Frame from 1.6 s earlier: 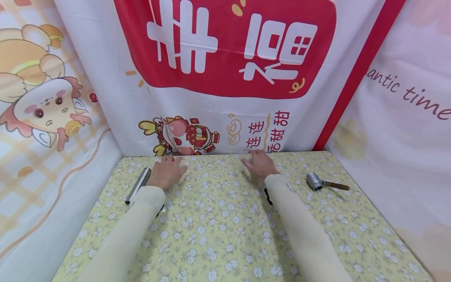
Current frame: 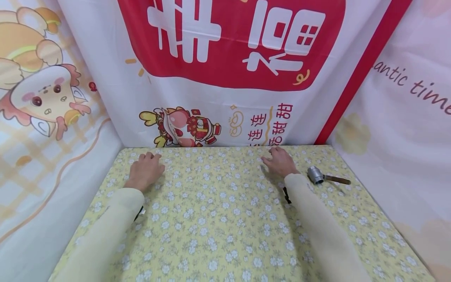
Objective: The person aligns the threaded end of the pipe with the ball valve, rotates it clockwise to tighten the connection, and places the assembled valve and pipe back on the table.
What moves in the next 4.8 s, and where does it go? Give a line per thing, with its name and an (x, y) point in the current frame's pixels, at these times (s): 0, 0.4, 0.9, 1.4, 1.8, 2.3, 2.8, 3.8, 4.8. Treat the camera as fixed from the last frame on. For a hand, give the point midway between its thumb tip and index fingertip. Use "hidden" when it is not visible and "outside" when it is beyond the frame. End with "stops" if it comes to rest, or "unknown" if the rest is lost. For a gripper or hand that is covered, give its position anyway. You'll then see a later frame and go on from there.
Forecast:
metal ball valve with brown lever handle: (318, 176) (318, 176) (318, 176) (318, 176) (318, 176) (318, 176) (318, 176) (306, 173) (301, 176)
left hand: (158, 160) (154, 162) (148, 167) (146, 169) (143, 170) (140, 175) (138, 177) (144, 171) (157, 170)
right hand: (262, 155) (268, 156) (276, 158) (285, 160) (290, 161) (296, 161) (301, 163) (307, 168) (308, 172)

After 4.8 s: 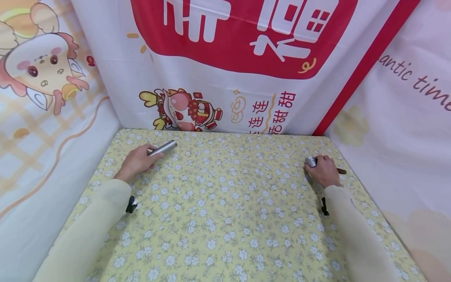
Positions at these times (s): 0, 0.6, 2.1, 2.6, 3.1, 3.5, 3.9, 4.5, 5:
silver threaded steel pipe: (162, 149) (166, 147) (173, 147) (172, 148) (173, 149) (172, 150) (172, 151) (175, 152) (178, 155)
metal ball valve with brown lever handle: (312, 162) (313, 162) (316, 152) (313, 151) (313, 149) (309, 146) (302, 146) (296, 146) (289, 147)
left hand: (157, 153) (162, 150) (165, 148) (165, 149) (165, 149) (164, 149) (163, 149) (163, 149) (167, 152)
right hand: (306, 163) (306, 163) (306, 153) (304, 151) (301, 150) (298, 148) (291, 149) (285, 151) (278, 153)

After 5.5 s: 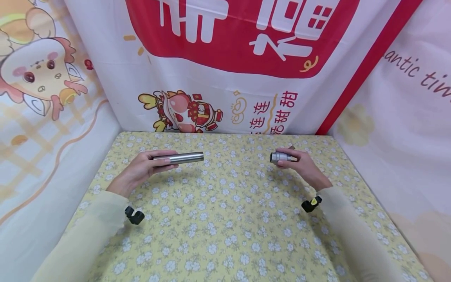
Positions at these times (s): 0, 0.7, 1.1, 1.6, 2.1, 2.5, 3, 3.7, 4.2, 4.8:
silver threaded steel pipe: (180, 158) (184, 158) (187, 158) (191, 157) (193, 157) (196, 158) (198, 158) (200, 159) (201, 160) (204, 161)
metal ball valve with brown lever handle: (281, 157) (271, 158) (267, 157) (264, 158) (261, 159) (260, 160) (258, 160) (255, 161) (253, 162) (251, 161)
left hand: (170, 155) (174, 156) (178, 155) (182, 154) (185, 154) (187, 154) (190, 155) (192, 155) stops
right hand: (274, 156) (264, 156) (259, 155) (256, 156) (254, 157) (252, 158) (250, 158) (247, 159) stops

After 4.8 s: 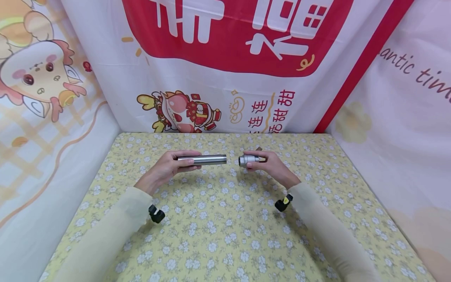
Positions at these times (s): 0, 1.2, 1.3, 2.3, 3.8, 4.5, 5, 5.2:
left hand: (194, 156) (198, 157) (198, 157) (200, 159) (203, 160) stops

